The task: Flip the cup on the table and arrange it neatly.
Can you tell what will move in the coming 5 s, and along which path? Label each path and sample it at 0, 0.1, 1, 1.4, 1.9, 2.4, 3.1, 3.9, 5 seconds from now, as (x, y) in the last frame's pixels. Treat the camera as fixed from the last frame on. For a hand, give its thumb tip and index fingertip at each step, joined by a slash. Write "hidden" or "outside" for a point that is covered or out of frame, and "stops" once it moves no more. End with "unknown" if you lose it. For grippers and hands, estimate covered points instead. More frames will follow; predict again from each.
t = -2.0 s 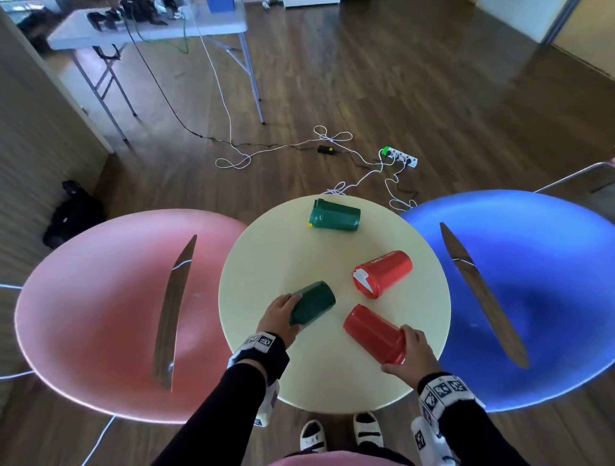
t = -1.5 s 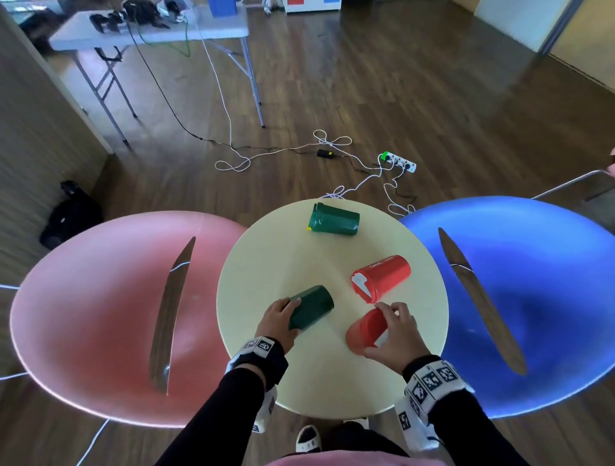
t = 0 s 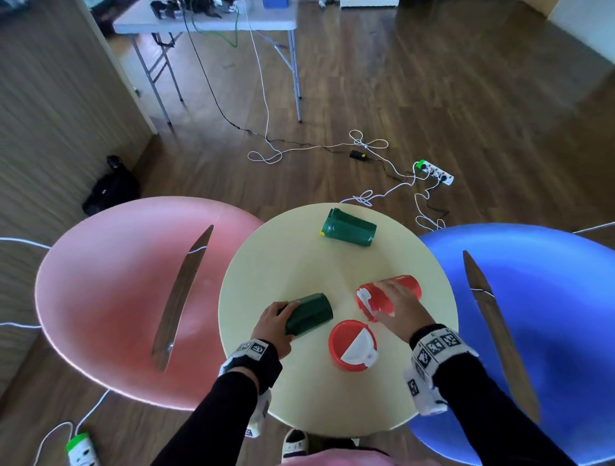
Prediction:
green cup with yellow flip lid: (307, 314) (307, 314) (308, 314) (307, 314) (308, 315) (308, 313) (306, 307) (319, 304) (311, 304)
left hand: (293, 332)/(297, 298) (293, 332)/(296, 299) (292, 333)/(295, 300) (293, 333)/(296, 301) (292, 335)/(297, 302) (292, 333)/(295, 301) (299, 330)/(292, 288) (328, 325)/(328, 285) (340, 235)/(341, 205)
right hand: (373, 309)/(376, 282) (372, 313)/(373, 277) (369, 315)/(373, 272) (373, 312)/(391, 283) (375, 320)/(393, 279) (374, 320)/(390, 281) (369, 316)/(392, 278) (369, 314)/(394, 277) (377, 323)/(399, 276)

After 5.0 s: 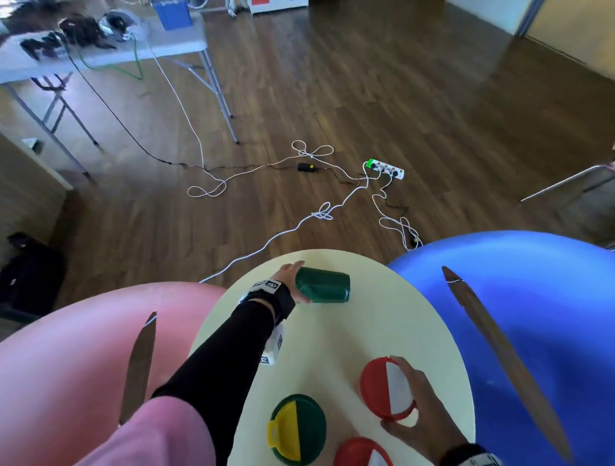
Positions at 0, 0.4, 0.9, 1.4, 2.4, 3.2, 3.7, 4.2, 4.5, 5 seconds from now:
red cup with white flip lid: (387, 388) (387, 388) (388, 388) (388, 391) (387, 391) (388, 391) (380, 363) (378, 362) (373, 362) (371, 366)
green cup with yellow flip lid: (322, 285) (322, 285) (334, 309) (345, 329) (336, 331) stops
left hand: (310, 302)/(302, 261) (306, 299)/(306, 264) (313, 299)/(351, 289) (331, 342)/(360, 315) (318, 351)/(346, 304) (326, 360)/(338, 306) stops
right hand: (385, 428)/(395, 357) (383, 427)/(392, 356) (382, 426)/(393, 357) (382, 429)/(392, 360) (383, 425)/(393, 358) (378, 429)/(391, 355) (383, 393)/(378, 330) (383, 393)/(374, 330) (378, 393)/(370, 330) (370, 393)/(369, 331)

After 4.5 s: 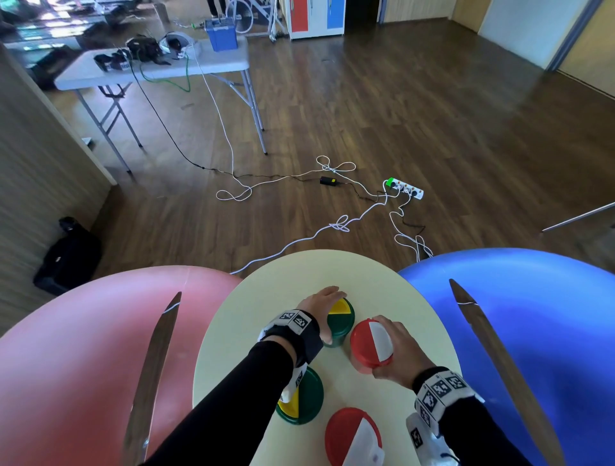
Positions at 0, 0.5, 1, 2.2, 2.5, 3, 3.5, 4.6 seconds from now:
red cup with white flip lid: (354, 438) (354, 438) (354, 438) (355, 416) (356, 403) stops
green cup with yellow flip lid: (300, 396) (300, 396) (300, 396) (300, 393) (301, 393) (301, 394) (300, 393) (313, 359)
left hand: (328, 340)/(344, 294) (327, 340)/(344, 293) (322, 339)/(312, 280) (311, 404)/(304, 357) (311, 404)/(304, 357) (310, 403)/(304, 358) (310, 403)/(303, 358) (312, 387)/(311, 327)
right hand: (373, 373)/(371, 318) (366, 372)/(370, 319) (374, 378)/(397, 315) (341, 457)/(364, 395) (337, 441)/(367, 386) (334, 439)/(368, 390) (337, 440)/(363, 391) (339, 441)/(364, 392)

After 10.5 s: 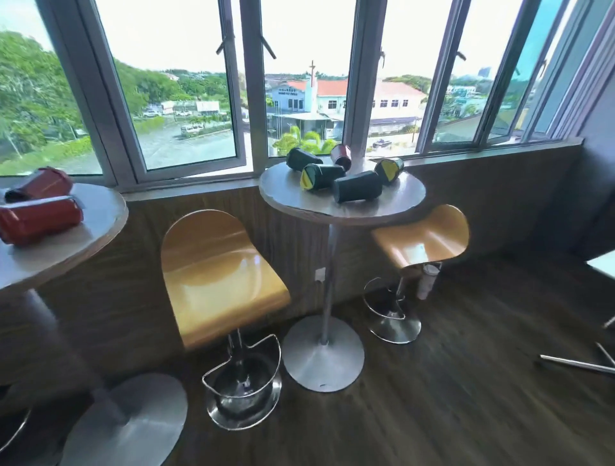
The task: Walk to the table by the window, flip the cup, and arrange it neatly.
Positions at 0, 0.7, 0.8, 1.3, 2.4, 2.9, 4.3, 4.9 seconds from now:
green cup with yellow flip lid: (388, 170) (388, 170) (388, 170) (388, 170) (388, 170) (387, 174) (375, 167) (375, 167)

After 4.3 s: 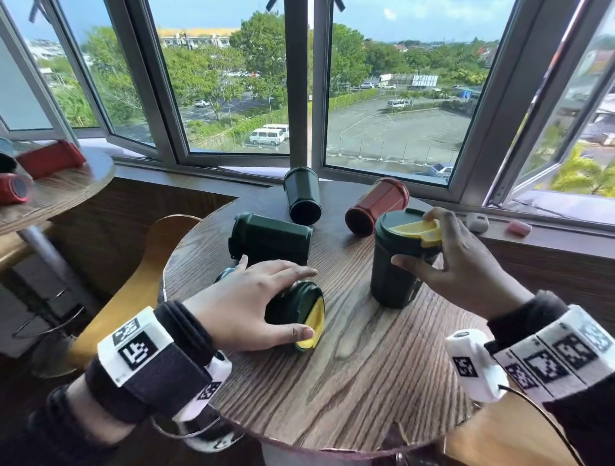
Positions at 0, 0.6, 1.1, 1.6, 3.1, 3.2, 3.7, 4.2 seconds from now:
green cup with yellow flip lid: (283, 303) (295, 289) (327, 276) stops
green cup with yellow flip lid: (271, 239) (271, 239) (271, 239) (271, 239) (274, 229) (279, 230) (282, 234) (283, 233)
left hand: (317, 332)/(323, 267) (313, 331)/(332, 268) (341, 294)/(327, 235) (324, 287)/(322, 238) (274, 245)/(294, 191) (275, 247)/(303, 197) (291, 243)/(313, 200) (302, 207)/(296, 184)
right hand: (396, 262)/(421, 217) (397, 260)/(421, 216) (397, 259)/(421, 213) (397, 259)/(421, 214) (397, 261)/(422, 214) (397, 261)/(422, 215) (397, 263)/(419, 218) (427, 234)/(415, 208)

